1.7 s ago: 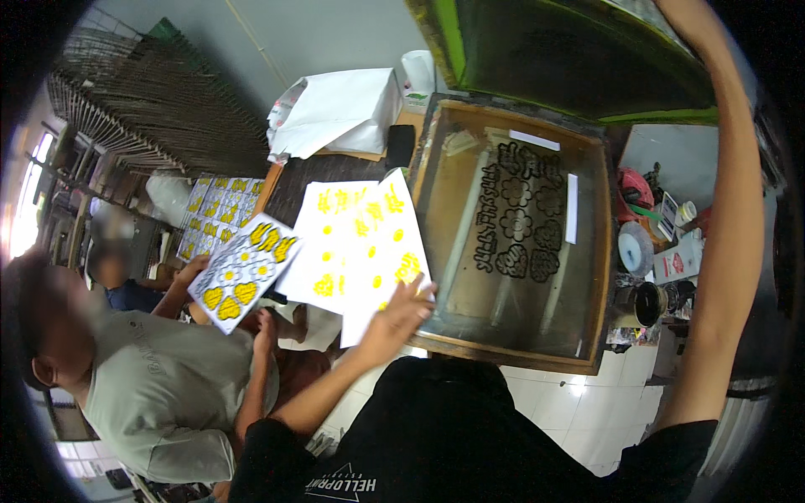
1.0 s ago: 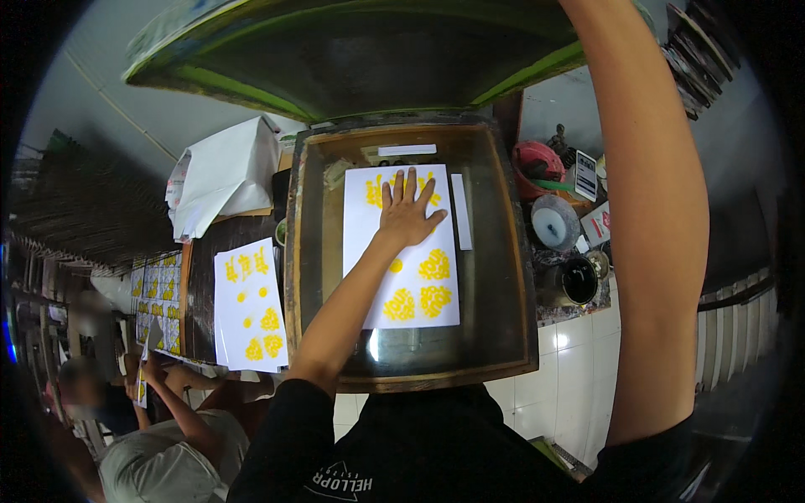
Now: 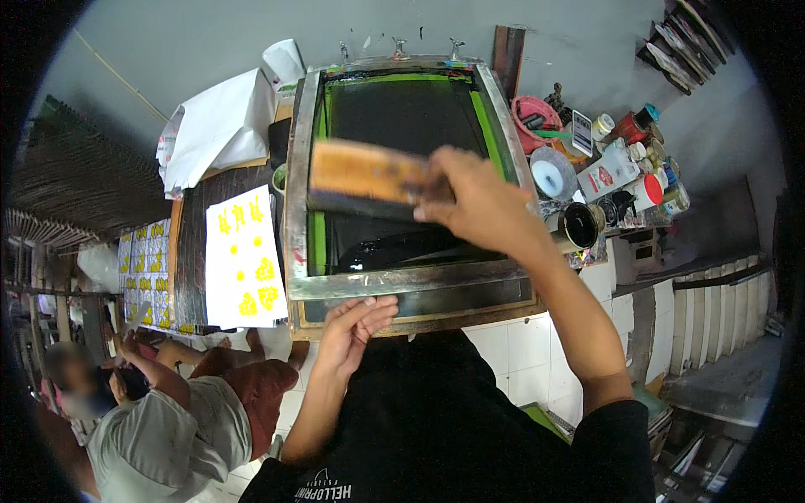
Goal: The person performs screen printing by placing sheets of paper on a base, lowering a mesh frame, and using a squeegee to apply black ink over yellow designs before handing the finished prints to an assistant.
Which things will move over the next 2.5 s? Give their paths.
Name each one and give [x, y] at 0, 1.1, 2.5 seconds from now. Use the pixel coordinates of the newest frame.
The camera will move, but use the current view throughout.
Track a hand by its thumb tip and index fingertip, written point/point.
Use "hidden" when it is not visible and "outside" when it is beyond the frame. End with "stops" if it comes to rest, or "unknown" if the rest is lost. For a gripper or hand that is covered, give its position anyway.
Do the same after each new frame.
wooden squeegee: [409, 179] [403, 90] [426, 241]
left hand: [369, 298]/[382, 297] [365, 328]/[377, 330] [350, 301]/[377, 295]
right hand: [426, 207]/[436, 173] [405, 103]/[405, 79] [430, 248]/[431, 224]

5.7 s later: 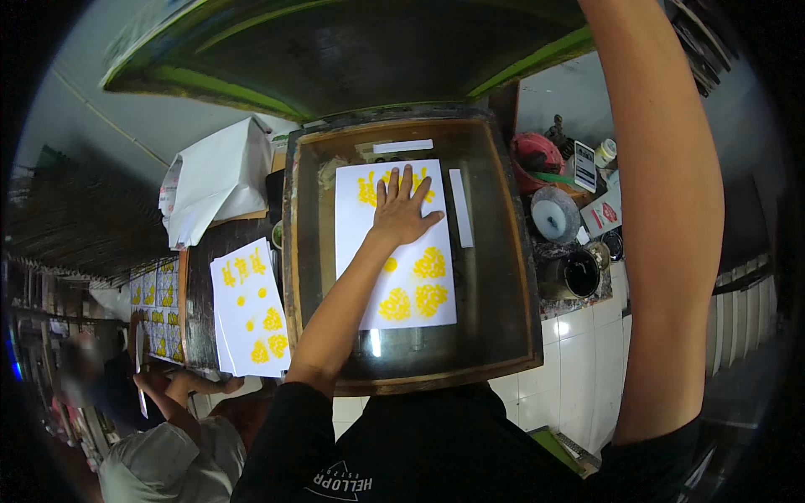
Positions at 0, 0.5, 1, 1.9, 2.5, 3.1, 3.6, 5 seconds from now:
hinged mesh printing frame: [365, 53] [377, 60] [393, 256] [405, 236] [404, 237] [403, 248] [375, 249] hidden
wooden squeegee: hidden hidden [393, 236] [398, 185] [397, 114] [407, 234] [362, 257] hidden
white sheet with yellow designs: [395, 245] [408, 233] hidden hidden hidden hidden hidden [221, 335]
left hand: [441, 217]/[424, 179] [455, 180]/[431, 145] [351, 362]/[363, 352] [364, 381]/[379, 385] [363, 385]/[378, 385] [360, 375]/[375, 370] [315, 369]/[346, 339] [295, 365]/[289, 333]
right hand: outside outside [416, 272]/[428, 233] [405, 195]/[401, 174] [394, 120]/[397, 103] [410, 239]/[411, 221] [415, 268]/[422, 243] unknown

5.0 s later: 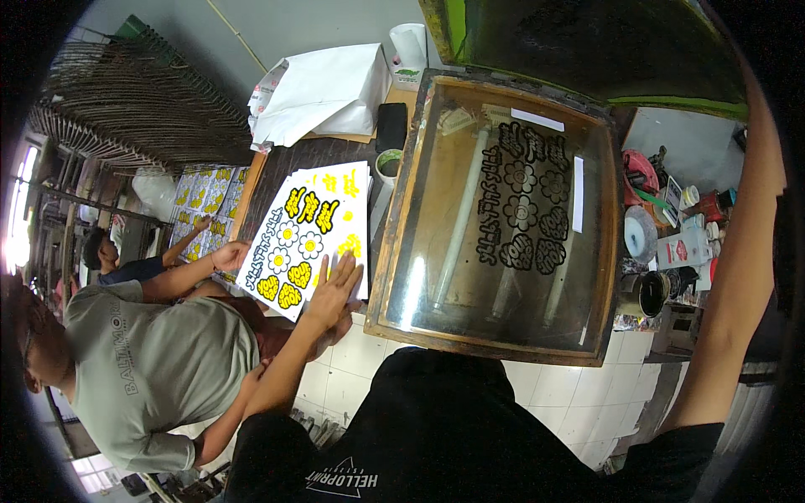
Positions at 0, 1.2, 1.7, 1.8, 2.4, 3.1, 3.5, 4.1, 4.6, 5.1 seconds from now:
hinged mesh printing frame: hidden hidden [574, 28] [581, 34] [612, 65] [518, 203] [516, 202] [513, 201] [516, 202] [527, 199]
wooden squeegee: hidden hidden hidden hidden outside [509, 277] [528, 179] [532, 89] [531, 119] [531, 275]
white sheet with yellow designs: [292, 245] [184, 246] hidden hidden hidden hidden hidden hidden hidden hidden
white sheet with yellow designs: [348, 207] [406, 242] [493, 211] [508, 208] [571, 207] hidden hidden hidden hidden hidden
left hand: [353, 301]/[360, 265] [451, 312]/[443, 270] [545, 185]/[542, 153] [561, 182]/[553, 150] [563, 132]/[555, 107] [448, 319]/[463, 314] [444, 328]/[460, 330] [440, 337]/[459, 340] [442, 327]/[462, 329] [440, 318]/[462, 311]

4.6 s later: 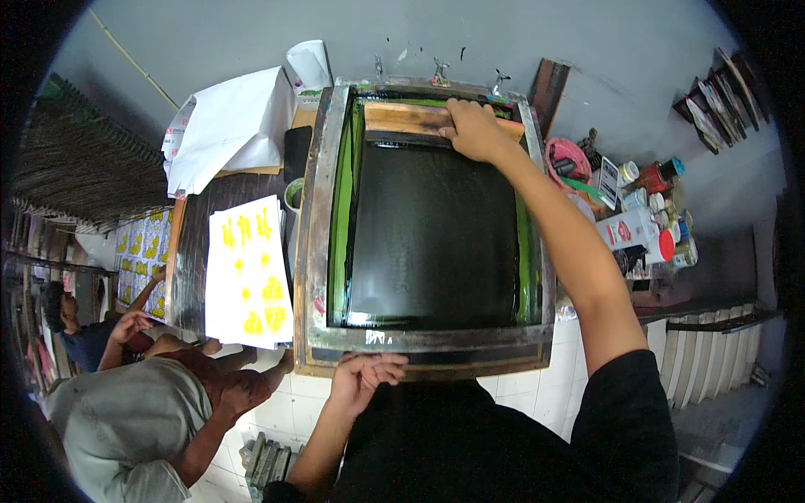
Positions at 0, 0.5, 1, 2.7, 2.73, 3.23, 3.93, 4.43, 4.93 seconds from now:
hinged mesh printing frame: [430, 216] [437, 216] [510, 113] [478, 16] [480, 17] [466, 24] [504, 40] [434, 223] [432, 216]
wooden squeegee: [440, 124] [448, 299] outside hidden hidden hidden outside [440, 288] [437, 251]
white sheet with yellow designs: hidden hidden [449, 222] [106, 342] [106, 342] [106, 342] hidden hidden hidden
white sheet with yellow designs: [249, 272] [249, 272] [249, 272] [310, 288] [318, 289] [387, 246] [440, 218] hidden hidden
left hand: [372, 357]/[393, 355] [366, 350]/[388, 339] [371, 248]/[326, 208] [377, 360]/[380, 358] [386, 362]/[390, 356] [439, 212]/[434, 177] [495, 148]/[480, 119] [379, 348]/[390, 344] [375, 352]/[393, 353]
right hand: [444, 131]/[450, 113] [451, 312]/[457, 293] outside unknown

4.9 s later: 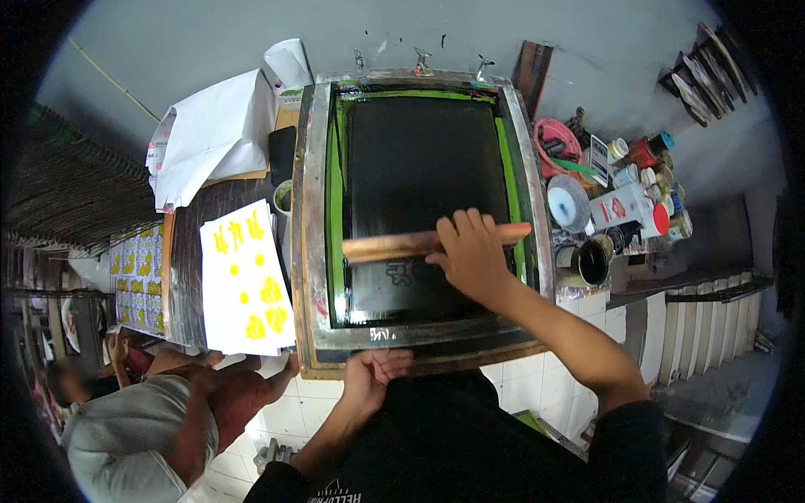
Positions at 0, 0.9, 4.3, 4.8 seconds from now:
hinged mesh printing frame: [425, 207] [425, 209] outside outside
wooden squeegee: [434, 243] [422, 82] hidden hidden
white sheet with yellow designs: [248, 277] [248, 277] [324, 280] [410, 215]
left hand: [379, 349]/[398, 348] [378, 360]/[400, 363] [390, 322]/[380, 292] [468, 180]/[452, 144]
right hand: [432, 257]/[444, 233] [417, 89]/[429, 72] unknown

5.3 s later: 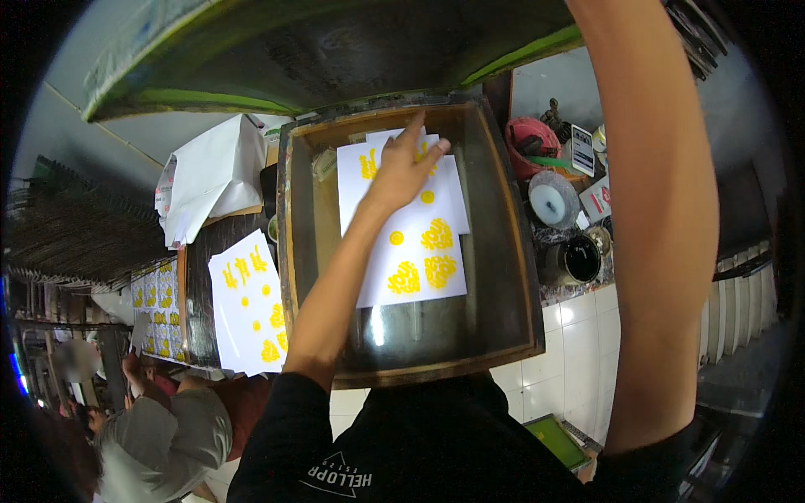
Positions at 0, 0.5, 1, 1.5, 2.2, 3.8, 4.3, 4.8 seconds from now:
hinged mesh printing frame: [346, 53] [391, 233] [398, 229] [401, 226] [397, 234] hidden hidden hidden
wooden squeegee: hidden [396, 282] [404, 262] [381, 118] [390, 165] hidden hidden hidden
white sheet with yellow designs: [402, 223] hidden hidden hidden hidden [176, 355] [158, 361] [158, 361]
white sheet with yellow designs: [249, 302] [249, 302] [249, 302] [249, 302] [249, 302] [249, 302] [249, 302] [334, 300]
left hand: [446, 143]/[421, 117] [364, 357]/[377, 355] [367, 364]/[383, 360] [367, 377]/[384, 376] [364, 368]/[382, 366] [203, 348]/[197, 346] [299, 336]/[303, 323] [364, 284]/[347, 254]
right hand: outside [406, 299]/[411, 267] [409, 274]/[408, 251] [386, 131]/[383, 108] [393, 171]/[396, 152] unknown

